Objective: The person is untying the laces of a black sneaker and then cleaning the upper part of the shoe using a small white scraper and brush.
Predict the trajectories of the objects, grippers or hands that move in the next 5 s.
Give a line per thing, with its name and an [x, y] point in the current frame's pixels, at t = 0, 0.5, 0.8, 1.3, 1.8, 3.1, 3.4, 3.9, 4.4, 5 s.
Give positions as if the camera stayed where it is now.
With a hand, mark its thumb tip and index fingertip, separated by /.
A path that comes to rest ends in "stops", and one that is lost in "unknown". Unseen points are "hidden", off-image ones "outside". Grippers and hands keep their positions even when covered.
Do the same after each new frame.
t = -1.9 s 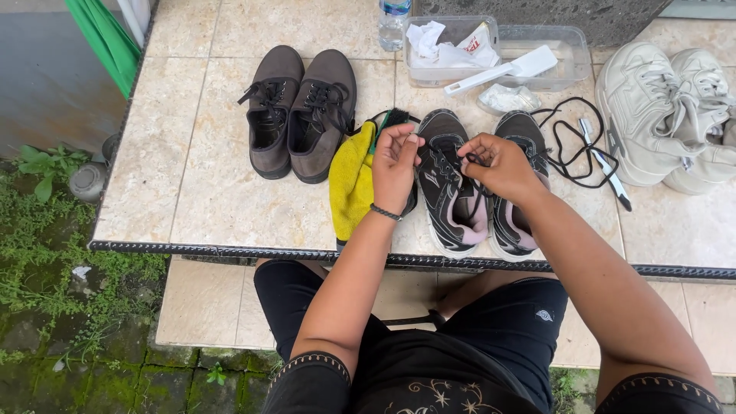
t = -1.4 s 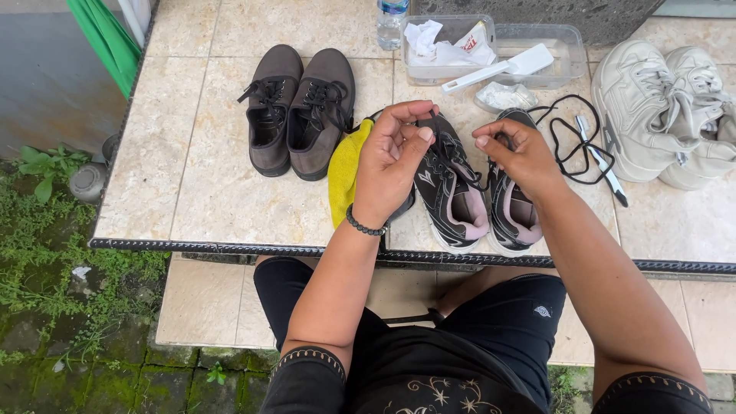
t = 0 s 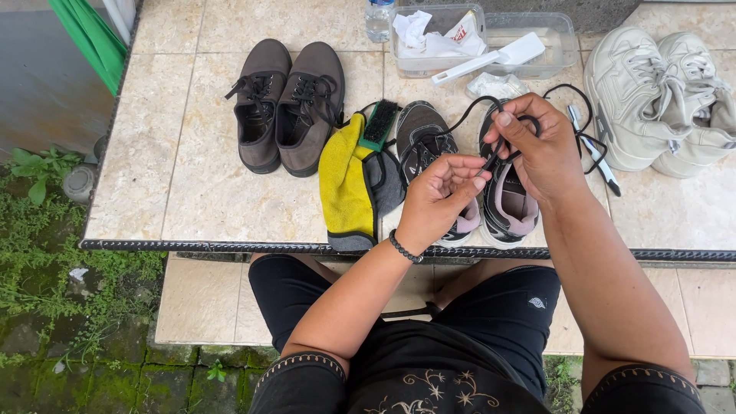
black shoelace with frayed end: [483, 127] [482, 147] [502, 171] [489, 160] [445, 164] [470, 176] [469, 177] [482, 152] [501, 142] [471, 146]
left hand: [481, 182]/[481, 160] [469, 184]/[472, 166] [437, 173]/[441, 164] [474, 177]/[483, 164] [422, 135]/[428, 124] [434, 165]/[436, 169] [445, 171]/[444, 169] [404, 147]/[419, 140] [462, 174]/[464, 138] [466, 186]/[471, 175]
right hand: [500, 115]/[502, 116] [497, 116]/[497, 106] [569, 91]/[533, 90] [526, 109]/[504, 123] [492, 160]/[478, 161] [483, 178]/[496, 171] [482, 182]/[491, 171] [517, 151]/[523, 145] [546, 133]/[547, 132] [526, 116]/[542, 92]

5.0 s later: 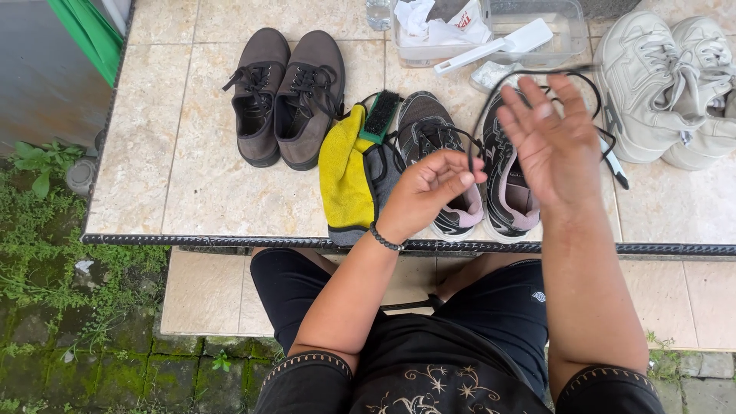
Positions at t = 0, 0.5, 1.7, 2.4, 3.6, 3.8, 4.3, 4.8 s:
black shoelace with frayed end: [475, 138] [454, 153] [464, 160] [457, 119] [433, 146] [428, 127] [438, 129] [443, 123]
left hand: [470, 180]/[475, 168] [447, 151]/[450, 135] [454, 135]/[474, 144] [477, 127]/[492, 131] [405, 95]/[422, 106] [419, 107]/[442, 122] [446, 139]/[469, 155] [440, 132]/[458, 151]
right hand: [533, 107]/[551, 81] [460, 167]/[459, 169] [464, 172]/[463, 182] [474, 147]/[459, 149] [454, 192]/[449, 213] [453, 196]/[449, 182] [449, 168]/[441, 172] [452, 196]/[447, 203]

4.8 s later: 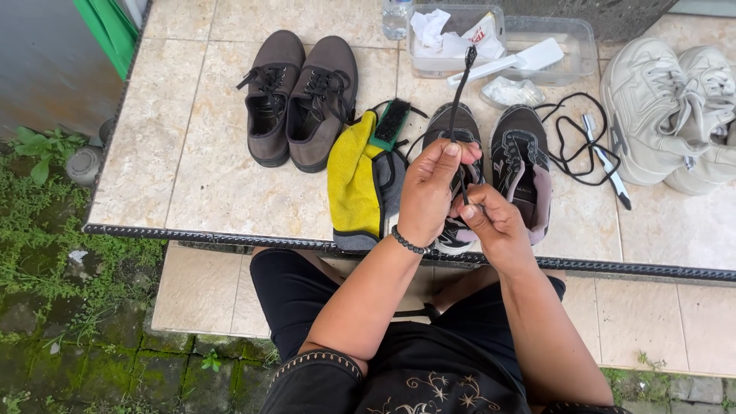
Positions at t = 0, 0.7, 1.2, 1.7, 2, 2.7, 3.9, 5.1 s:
black shoelace with frayed end: [457, 136] [463, 111] [493, 126] [482, 132] [483, 136] [475, 128] [477, 161] [464, 180]
left hand: [453, 144]/[471, 164] [450, 131]/[468, 150] [475, 155]/[492, 169] [469, 157]/[484, 175] [472, 158]/[487, 178] [460, 151]/[481, 160] [479, 175]/[481, 132] [459, 195]/[454, 169]
right hand: [461, 208]/[455, 214] [461, 222]/[455, 225] [472, 177]/[460, 160] [471, 203]/[462, 215] [476, 204]/[465, 216] [462, 196]/[459, 181] [470, 188]/[463, 188] [468, 197]/[457, 162]

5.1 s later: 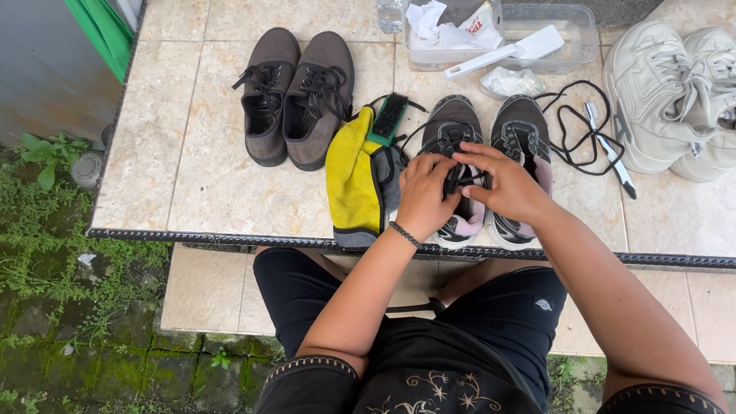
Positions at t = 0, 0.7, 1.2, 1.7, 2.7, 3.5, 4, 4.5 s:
black sneaker with pink lining: [452, 168] [446, 155] [445, 156] [447, 143] stops
black sneaker with pink lining: [523, 161] [523, 161] [523, 161] [523, 161] [506, 175] [503, 171] stops
black shoelace with frayed end: [458, 178] [435, 133] stops
green brush with black bristles: [388, 118] [388, 118] [394, 117] [371, 100] [507, 140] [507, 137] [504, 139] [524, 115]
left hand: [458, 191]/[453, 165] [435, 159]/[439, 132] [394, 142]/[380, 117] [368, 116]/[352, 106] [508, 242]/[527, 224] [511, 245]/[522, 226] stops
right hand: [467, 194]/[455, 158] [467, 178]/[447, 148] [466, 192]/[457, 160] [492, 149]/[492, 127] [501, 158]/[498, 129] [503, 160]/[496, 126] [492, 156]/[492, 126] [510, 136]/[512, 105]

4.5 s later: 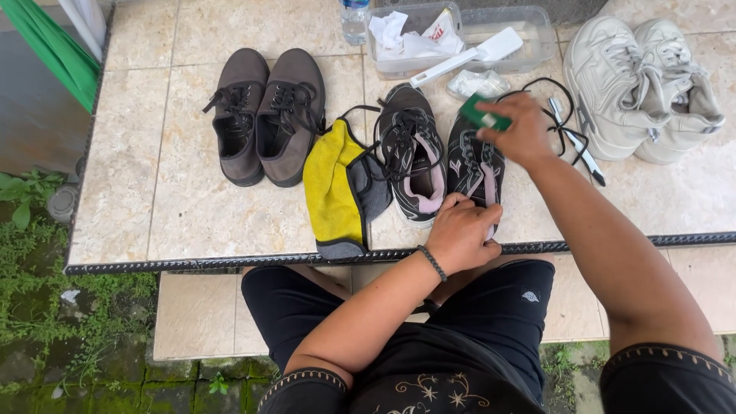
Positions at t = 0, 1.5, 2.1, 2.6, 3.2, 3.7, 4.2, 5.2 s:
black sneaker with pink lining: [475, 169] [479, 171] [480, 171] [477, 169] [484, 178] [491, 168] [499, 154] [496, 160]
green brush with black bristles: [486, 117] [537, 125] [518, 146] [521, 154] [520, 166] [531, 163] [525, 172] [523, 135]
left hand: [489, 241]/[494, 226] [463, 175]/[472, 164] [453, 166]/[460, 159] [448, 158]/[455, 153] [461, 159]/[469, 148] [515, 240]/[519, 209] [534, 230]/[536, 231] [531, 230]/[526, 233]
right hand: [480, 137]/[478, 107] [537, 130]/[546, 107] [508, 160]/[525, 133] [512, 176]/[528, 145] [517, 172]/[533, 155] [541, 178]/[536, 170] [519, 197]/[522, 173] [516, 157]/[524, 137]

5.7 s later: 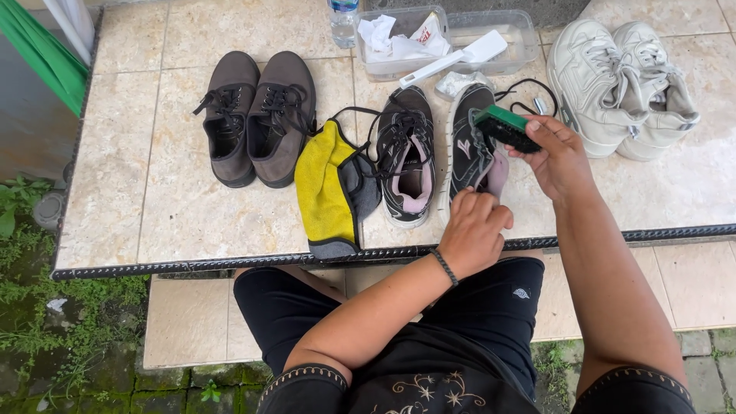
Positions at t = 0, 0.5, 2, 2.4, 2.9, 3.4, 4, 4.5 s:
black sneaker with pink lining: [475, 155] [461, 157] [461, 157] [461, 157] [465, 159] [463, 156] [459, 160] [459, 160]
green brush with black bristles: [508, 129] [487, 145] [336, 108] stops
white long-handled brush: [459, 55] [459, 55] [459, 55] [459, 55] [459, 55] [459, 55] [460, 59] [504, 62]
left hand: [497, 228]/[504, 226] [498, 189]/[454, 145] [391, 119]/[383, 103] [443, 178]/[429, 146] [433, 190]/[427, 161] [485, 201]/[474, 164] [477, 199]/[462, 167] [477, 198]/[468, 163]
right hand: [530, 123]/[522, 121] [518, 142]/[496, 146] [534, 160]/[534, 155] [525, 174]/[531, 161] [480, 190]/[488, 153] [462, 103]/[464, 84] [425, 59]/[428, 59] [500, 78]/[513, 67]

